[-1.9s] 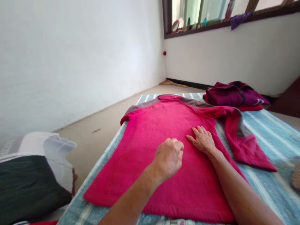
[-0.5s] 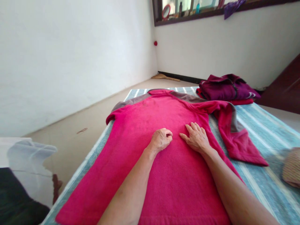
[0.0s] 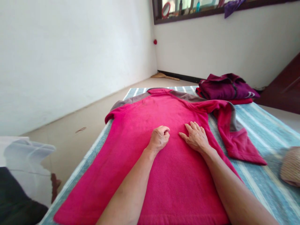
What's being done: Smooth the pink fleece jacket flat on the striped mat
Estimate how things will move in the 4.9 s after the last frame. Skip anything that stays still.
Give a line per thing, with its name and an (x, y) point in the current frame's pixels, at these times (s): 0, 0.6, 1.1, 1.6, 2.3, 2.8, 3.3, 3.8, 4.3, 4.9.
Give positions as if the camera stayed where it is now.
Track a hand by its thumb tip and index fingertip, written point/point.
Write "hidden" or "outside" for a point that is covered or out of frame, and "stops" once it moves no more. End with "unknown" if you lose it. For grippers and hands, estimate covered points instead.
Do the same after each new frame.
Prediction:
pink fleece jacket: (157, 137) (158, 136) (158, 136) (158, 136) (158, 136) (158, 136) (158, 136) (158, 136) (158, 136) (150, 118)
left hand: (166, 133)/(171, 134) (163, 128)/(166, 127) (163, 128)/(166, 130) (163, 130)/(167, 128) (152, 122)/(154, 119) (93, 132)/(87, 132) (161, 117)/(163, 119) (182, 114)/(185, 113) (176, 112)/(178, 109) (178, 117)/(181, 116)
right hand: (180, 133)/(185, 125) (180, 133)/(185, 126) (181, 133)/(186, 126) (181, 133)/(186, 126) (180, 133)/(185, 125) (179, 132)/(184, 124) (179, 131)/(183, 124) (179, 131)/(183, 123) (180, 133)/(184, 124) (191, 112)/(188, 113)

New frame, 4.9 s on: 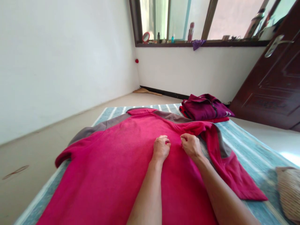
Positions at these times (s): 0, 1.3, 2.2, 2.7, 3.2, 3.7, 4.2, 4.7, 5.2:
pink fleece jacket: (131, 157) (137, 155) (135, 156) (134, 156) (134, 156) (133, 156) (132, 158) stops
left hand: (168, 144)/(171, 144) (170, 141)/(172, 144) (166, 132)/(167, 135) (167, 136)/(168, 136) (166, 140)/(169, 139) stops

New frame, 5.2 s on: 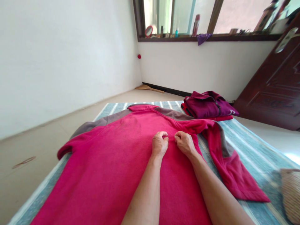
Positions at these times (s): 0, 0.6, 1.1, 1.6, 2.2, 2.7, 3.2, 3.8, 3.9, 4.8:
pink fleece jacket: (131, 154) (132, 154) (132, 155) (132, 155) (140, 212) stops
left hand: (166, 139)/(168, 135) (165, 139)/(169, 135) (165, 140)/(169, 136) (166, 139)/(169, 136) (173, 140)/(172, 140) (173, 139)/(173, 138) (187, 152)/(182, 144) (199, 181)/(191, 161) (203, 190)/(191, 167) (204, 222)/(187, 186)

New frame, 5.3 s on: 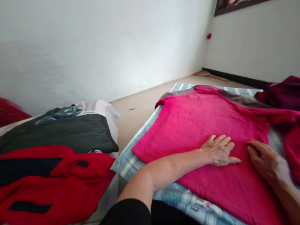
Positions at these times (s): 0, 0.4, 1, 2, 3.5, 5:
left hand: (242, 161)/(234, 145) (206, 128)/(199, 119) (184, 120)/(174, 114) (176, 125)/(168, 116) (174, 126)/(167, 116) (174, 125)/(167, 116)
right hand: (249, 148)/(245, 144) (246, 147)/(243, 142) (244, 146)/(240, 142) (242, 143)/(237, 139) (243, 141)/(236, 138) (244, 141)/(236, 138)

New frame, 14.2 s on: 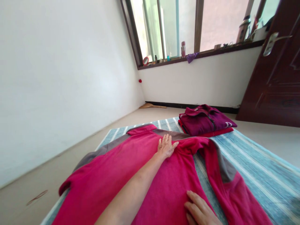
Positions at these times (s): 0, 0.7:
left hand: (177, 141)/(170, 136) (177, 162)/(167, 153)

